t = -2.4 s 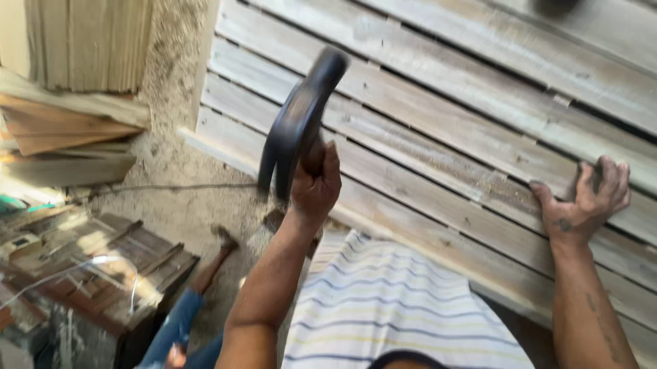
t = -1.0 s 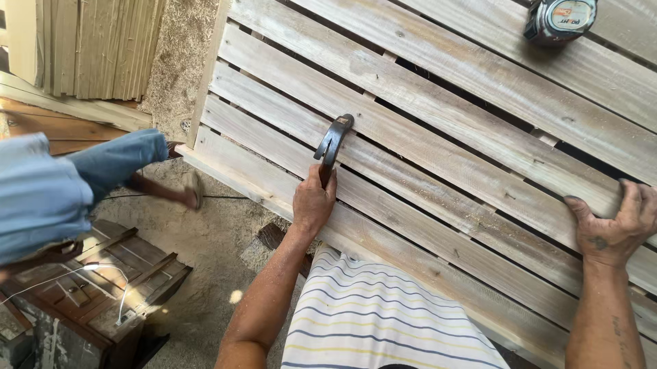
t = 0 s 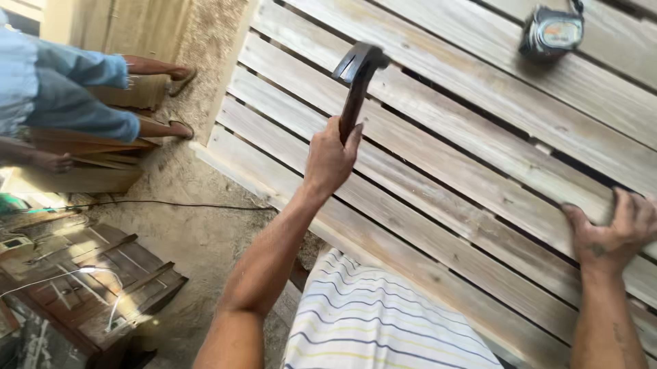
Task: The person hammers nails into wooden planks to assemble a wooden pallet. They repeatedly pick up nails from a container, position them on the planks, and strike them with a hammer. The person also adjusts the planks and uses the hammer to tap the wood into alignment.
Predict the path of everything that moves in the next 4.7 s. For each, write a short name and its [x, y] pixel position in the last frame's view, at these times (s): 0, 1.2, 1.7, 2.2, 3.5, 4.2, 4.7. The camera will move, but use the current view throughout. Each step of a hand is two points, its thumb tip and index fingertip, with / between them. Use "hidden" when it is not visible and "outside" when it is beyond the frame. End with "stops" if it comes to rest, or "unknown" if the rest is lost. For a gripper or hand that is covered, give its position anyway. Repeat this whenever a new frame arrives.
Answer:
claw hammer with wooden handle: [355, 92] [359, 166] outside outside hidden hidden hidden
left hand: [360, 133]/[351, 132] [346, 184]/[342, 165] outside/[345, 343] outside outside [277, 347]/[283, 346] [224, 318]/[231, 316]

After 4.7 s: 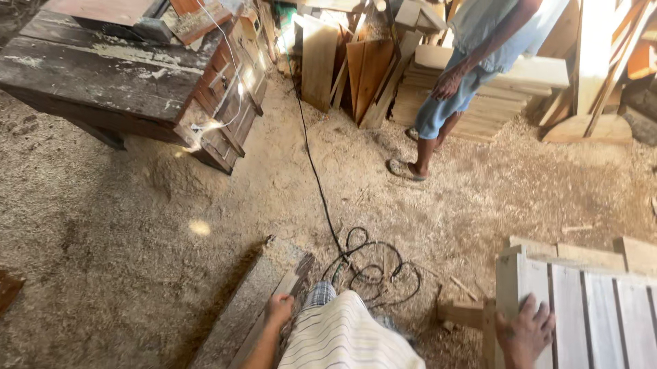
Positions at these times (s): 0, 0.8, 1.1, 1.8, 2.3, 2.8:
left hand: [297, 290]/[295, 292] [281, 289]/[278, 290] [258, 307]/[258, 312] [267, 289]/[267, 291] [265, 297]/[263, 298] [264, 295]/[263, 298]
right hand: [497, 305]/[536, 287] [513, 305]/[542, 301] [512, 304]/[540, 310] [508, 304]/[538, 311] stops

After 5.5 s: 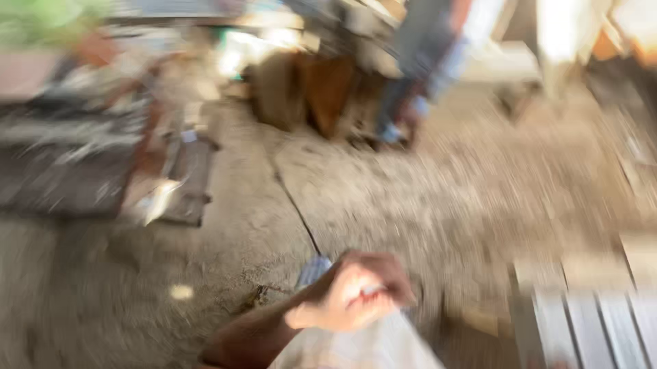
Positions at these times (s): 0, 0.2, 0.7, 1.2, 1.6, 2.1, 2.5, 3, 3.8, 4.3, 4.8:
left hand: [397, 302]/[395, 302] outside [394, 315]/[403, 307] [313, 357]/[315, 344] [359, 326]/[360, 314] outside outside outside outside outside outside
right hand: [545, 339]/[576, 335] [516, 366]/[547, 367] outside outside outside outside outside outside outside outside outside

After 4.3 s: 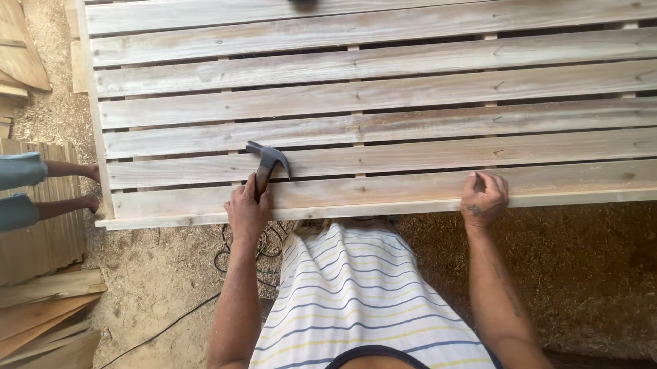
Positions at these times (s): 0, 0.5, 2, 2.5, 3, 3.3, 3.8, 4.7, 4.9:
claw hammer with wooden handle: [262, 178] [247, 175] [241, 175] [241, 174] [239, 173] [241, 173] [292, 156] [294, 179] [310, 178]
left hand: [265, 194]/[252, 174] [265, 183]/[249, 169] [273, 178]/[251, 170] [272, 176]/[251, 167] [271, 171]/[251, 163] [270, 177]/[250, 168] [305, 143]/[296, 129] [312, 182]/[294, 176] [326, 184]/[306, 185]
right hand: [475, 169]/[477, 171] [472, 172]/[484, 171] [427, 67]/[450, 68] unknown

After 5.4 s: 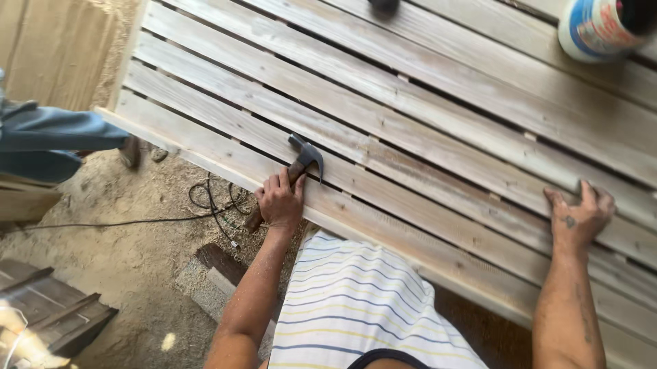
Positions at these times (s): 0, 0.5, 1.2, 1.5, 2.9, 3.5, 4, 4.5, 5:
claw hammer with wooden handle: [288, 176] [286, 179] [289, 178] [289, 179] [279, 186] [285, 184] [285, 186] [309, 159] [356, 112]
left hand: [304, 175]/[284, 169] [299, 179]/[280, 171] [301, 180]/[283, 167] [301, 180]/[283, 169] [290, 189]/[276, 177] [296, 187]/[280, 173] [296, 188]/[280, 176] [316, 171]/[308, 168] [364, 136]/[357, 122]
right hand: [545, 189]/[583, 182] [547, 183]/[574, 166] [542, 182]/[577, 159] [543, 183]/[577, 165] [537, 190]/[572, 171] unknown

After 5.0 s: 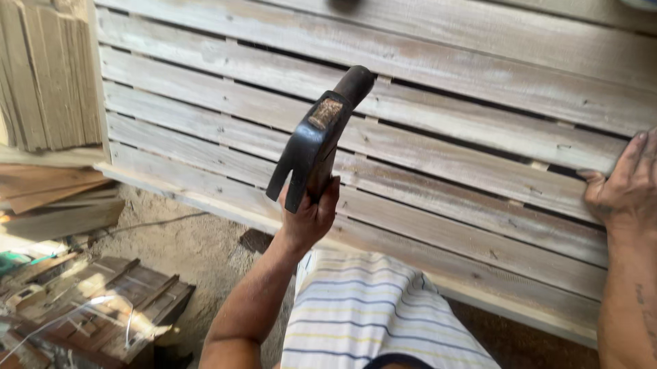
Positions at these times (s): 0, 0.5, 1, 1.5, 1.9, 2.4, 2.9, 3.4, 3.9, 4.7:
claw hammer with wooden handle: [320, 154] [329, 160] [338, 121] [344, 145] [369, 149] [415, 179] [408, 189] [416, 188] [505, 195] [496, 153]
left hand: [334, 181]/[325, 164] [349, 172]/[348, 169] [345, 159]/[338, 152] [345, 162]/[340, 160] [370, 184]/[359, 188] [415, 201]/[402, 201] [409, 208]/[399, 204] [424, 208]/[410, 209] [506, 207]/[488, 201] [484, 192]/[467, 192]
right hand: [586, 170]/[643, 147] [588, 170]/[639, 147] [587, 167]/[643, 144] [586, 165]/[636, 139] [569, 170]/[635, 142] [634, 154]/outside [633, 159]/outside [641, 146]/outside [647, 139]/outside [654, 130]/outside

